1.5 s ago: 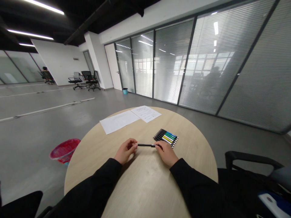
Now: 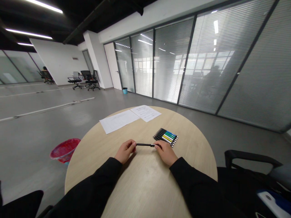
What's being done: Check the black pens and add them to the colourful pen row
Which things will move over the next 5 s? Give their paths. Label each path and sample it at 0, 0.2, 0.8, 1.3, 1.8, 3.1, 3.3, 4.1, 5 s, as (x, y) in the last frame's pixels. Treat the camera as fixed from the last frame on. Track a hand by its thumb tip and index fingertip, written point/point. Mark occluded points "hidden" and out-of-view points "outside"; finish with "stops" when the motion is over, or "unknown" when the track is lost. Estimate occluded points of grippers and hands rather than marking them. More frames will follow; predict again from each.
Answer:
black pen: (145, 145) (146, 145) (146, 143) (147, 143) (148, 142) (147, 144) (147, 144) (154, 138) (150, 145)
left hand: (137, 143)/(135, 149) (137, 143)/(135, 149) (134, 141)/(133, 143) (134, 141)/(133, 143) (135, 144)/(132, 148) (136, 143)/(137, 141) (136, 144)/(137, 144) (132, 140)/(132, 141) (133, 141)/(133, 143)
right hand: (156, 146)/(152, 146) (156, 146)/(152, 145) (157, 145)/(153, 145) (157, 145)/(153, 145) (158, 144)/(154, 144) (157, 145)/(154, 145) (157, 145)/(154, 145) (164, 139)/(161, 137) (155, 149)/(157, 151)

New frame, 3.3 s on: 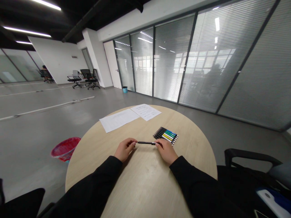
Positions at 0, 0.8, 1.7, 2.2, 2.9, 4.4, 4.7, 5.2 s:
black pen: (147, 143) (155, 137) (150, 144) stops
thin ink refill: hidden (137, 138) (139, 139) (140, 141) (145, 144) (144, 148) stops
right hand: (157, 144)/(154, 144) (164, 137)/(161, 136) (155, 147)/(157, 150) (154, 148)/(156, 148) (153, 148)/(154, 151) (151, 151)/(152, 153) (151, 152)/(152, 153) (153, 151)/(154, 150)

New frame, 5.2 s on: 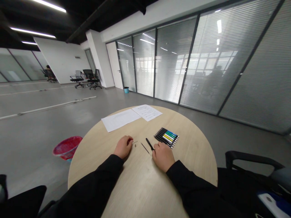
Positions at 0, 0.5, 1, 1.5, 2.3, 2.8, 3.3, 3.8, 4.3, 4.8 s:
black pen: (150, 145) (150, 146) (152, 137) (152, 135) (154, 134) (153, 135) (152, 139) stops
thin ink refill: (145, 148) (145, 148) (145, 149) (149, 152) (136, 136) (136, 137) (140, 139) stops
left hand: (132, 141)/(133, 141) (133, 141)/(134, 141) (141, 145)/(144, 144) (147, 151)/(146, 153) (133, 139)/(134, 140) (134, 139)/(134, 141) (134, 141)/(137, 142) (138, 143)/(140, 141) (134, 141)/(135, 138) (136, 142)/(137, 142)
right hand: (154, 151)/(155, 150) (156, 151)/(158, 152) (157, 146)/(158, 146) (158, 143)/(158, 145) (164, 137)/(161, 136) (164, 138)/(160, 136) (162, 139)/(158, 138) (161, 140)/(157, 139) stops

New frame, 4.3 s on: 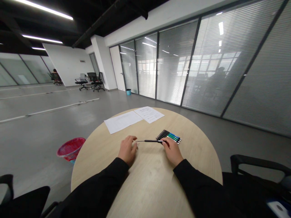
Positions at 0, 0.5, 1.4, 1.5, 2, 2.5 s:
left hand: (136, 143)/(137, 140) (138, 143)/(139, 144) stops

